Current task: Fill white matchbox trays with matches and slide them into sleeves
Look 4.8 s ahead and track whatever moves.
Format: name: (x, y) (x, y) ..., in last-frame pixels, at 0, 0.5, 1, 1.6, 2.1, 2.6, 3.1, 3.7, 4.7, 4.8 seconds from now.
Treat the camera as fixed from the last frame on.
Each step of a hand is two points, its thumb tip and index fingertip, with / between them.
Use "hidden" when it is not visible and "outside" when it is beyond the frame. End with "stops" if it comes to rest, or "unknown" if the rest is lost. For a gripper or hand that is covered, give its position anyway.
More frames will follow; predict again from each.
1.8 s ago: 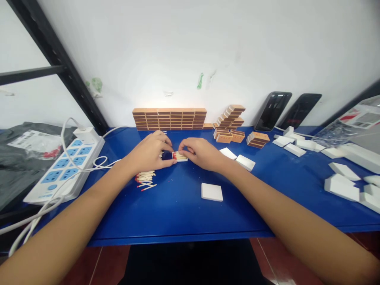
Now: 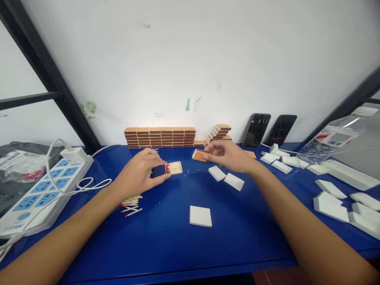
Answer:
orange matchbox sleeve: (200, 156) (189, 163) (188, 164) (181, 162) (180, 161) (178, 166) (253, 166) hidden (242, 173) (242, 173)
white matchbox tray: (234, 181) (234, 181) (234, 181) (234, 181) (234, 181) (234, 181) (234, 181) (234, 182) (175, 183) (175, 183)
left hand: (171, 175)/(170, 166) (171, 174)/(169, 166) (172, 175)/(170, 165) (177, 171)/(173, 160) (175, 170)/(177, 152) (173, 172)/(178, 153) (175, 176)/(179, 153) (170, 172)/(174, 156) (149, 149)/(150, 142) (149, 149)/(151, 143)
right hand: (202, 157)/(205, 155) (187, 159)/(190, 161) (187, 158)/(187, 159) (185, 157)/(175, 159) (178, 172)/(175, 152) (179, 175)/(181, 165) (246, 153)/(252, 148) (231, 187)/(236, 178) (129, 214)/(135, 210) (130, 212)/(136, 211)

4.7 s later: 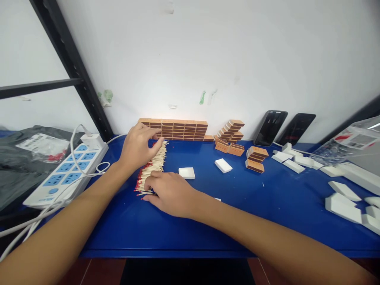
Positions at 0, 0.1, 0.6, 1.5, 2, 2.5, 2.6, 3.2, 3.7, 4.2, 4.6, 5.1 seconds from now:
white matchbox tray: (186, 173) (186, 173) (186, 173) (186, 173) (186, 173) (185, 174) (184, 174) (184, 174) (181, 167) (178, 163) stops
small bunch of red-tipped matches: hidden (140, 195) (149, 195) (157, 196) (186, 171) (185, 175) (185, 176) (182, 172) (181, 169) hidden hidden hidden
left hand: (163, 138)/(164, 132) (163, 138)/(164, 132) (164, 140)/(166, 134) (164, 140)/(165, 134) (165, 142)/(166, 136) (178, 167)/(176, 157) (179, 179)/(179, 163) (177, 178)/(176, 172) (172, 169)/(173, 167) (172, 167)/(171, 163) stops
right hand: (143, 197)/(149, 195) (144, 195)/(149, 195) (156, 192)/(160, 192) (163, 193)/(167, 192) (195, 168)/(195, 170) (191, 170)/(194, 171) (193, 172)/(193, 173) (178, 173)/(180, 177) (155, 196)/(153, 194) (163, 190)/(165, 192) (170, 194)/(163, 194) (152, 201)/(148, 196)

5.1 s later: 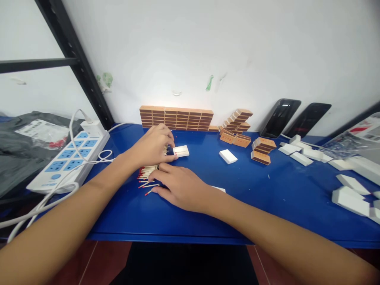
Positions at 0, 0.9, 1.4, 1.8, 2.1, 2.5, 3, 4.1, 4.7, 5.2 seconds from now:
small bunch of red-tipped matches: (150, 188) (150, 193) (179, 152) (182, 155) hidden hidden hidden hidden hidden hidden
small bunch of red-tipped matches: hidden hidden (173, 175) (173, 175) (173, 175) (173, 175) (175, 176) (154, 191) (153, 183) (182, 153)
right hand: (155, 189)/(150, 184) (150, 190)/(155, 189) (182, 152)/(182, 154) (184, 150)/(184, 152) (186, 153)/(185, 155) (181, 162)/(177, 163) (179, 173)/(179, 178) (153, 192)/(156, 183) (162, 177)/(163, 179) (186, 151)/(187, 151)

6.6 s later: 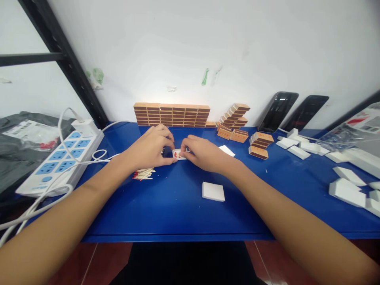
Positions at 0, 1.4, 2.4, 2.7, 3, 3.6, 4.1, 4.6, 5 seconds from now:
small bunch of red-tipped matches: hidden hidden (142, 186) (143, 191) (145, 191) (145, 190) (143, 194) (147, 192) (148, 191)
right hand: (183, 151)/(184, 153) (153, 170)/(153, 173) (155, 178)/(156, 181) (150, 186)/(154, 186) (151, 180)/(153, 185) (149, 179)/(152, 184) (145, 191)/(150, 190) (147, 194)/(151, 188) (153, 185)/(157, 184)

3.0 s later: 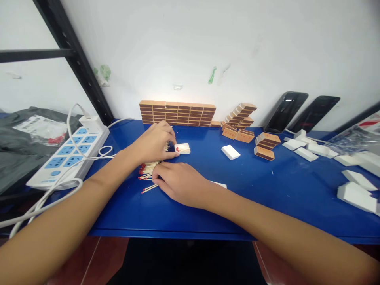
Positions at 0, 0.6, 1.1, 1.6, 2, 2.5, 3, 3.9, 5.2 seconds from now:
small bunch of red-tipped matches: (150, 188) (150, 187) (148, 191) (152, 189) (153, 188) (156, 189) (152, 192) (184, 150) hidden
right hand: (156, 177)/(158, 182) (154, 176)/(156, 181) (150, 188)/(155, 187) (152, 191)/(156, 185) (158, 182)/(162, 181) (161, 189)/(161, 186) (160, 185)/(163, 188) (189, 150)/(190, 151) (159, 178)/(161, 179)

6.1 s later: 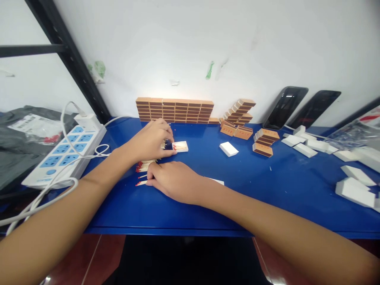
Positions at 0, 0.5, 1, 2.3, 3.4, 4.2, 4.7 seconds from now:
small bunch of red-tipped matches: (142, 183) (145, 183) (181, 145) hidden hidden hidden hidden
right hand: (146, 181)/(153, 180) (151, 182)/(156, 182) (187, 141)/(188, 145) (152, 177)/(150, 176) (149, 178)/(151, 179) (148, 180)/(153, 179) (149, 185)/(150, 179)

